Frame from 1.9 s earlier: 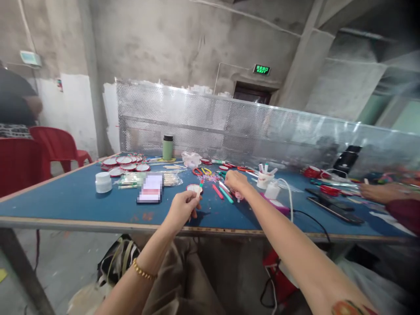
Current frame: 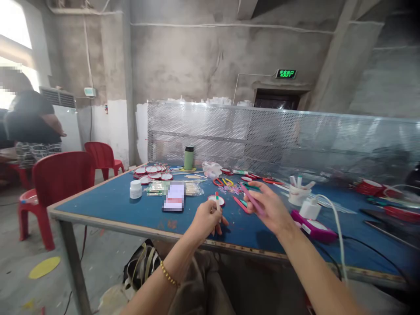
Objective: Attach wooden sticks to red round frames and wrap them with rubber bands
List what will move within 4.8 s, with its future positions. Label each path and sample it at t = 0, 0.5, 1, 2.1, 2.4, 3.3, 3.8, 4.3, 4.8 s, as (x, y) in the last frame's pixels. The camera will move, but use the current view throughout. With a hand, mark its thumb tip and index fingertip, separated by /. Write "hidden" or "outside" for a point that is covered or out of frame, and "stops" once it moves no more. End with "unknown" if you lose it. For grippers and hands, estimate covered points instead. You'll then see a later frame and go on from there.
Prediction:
pink pen-shaped tool: (255, 202) (276, 211) (270, 211) (247, 206) (245, 206) (243, 210) (242, 210) (245, 215) (243, 215)
left hand: (221, 215)/(221, 212) (222, 215)/(224, 211) (228, 203)/(226, 206) (229, 210)/(225, 212) (229, 205)/(224, 212) (231, 209)/(226, 217) (229, 214)/(222, 218) (231, 214)/(225, 221) (231, 214)/(226, 220)
right hand: (248, 190)/(248, 185) (263, 209)/(263, 197) (258, 195)/(255, 203) (233, 198)/(232, 205) (232, 198)/(231, 205) (230, 203)/(230, 209) stops

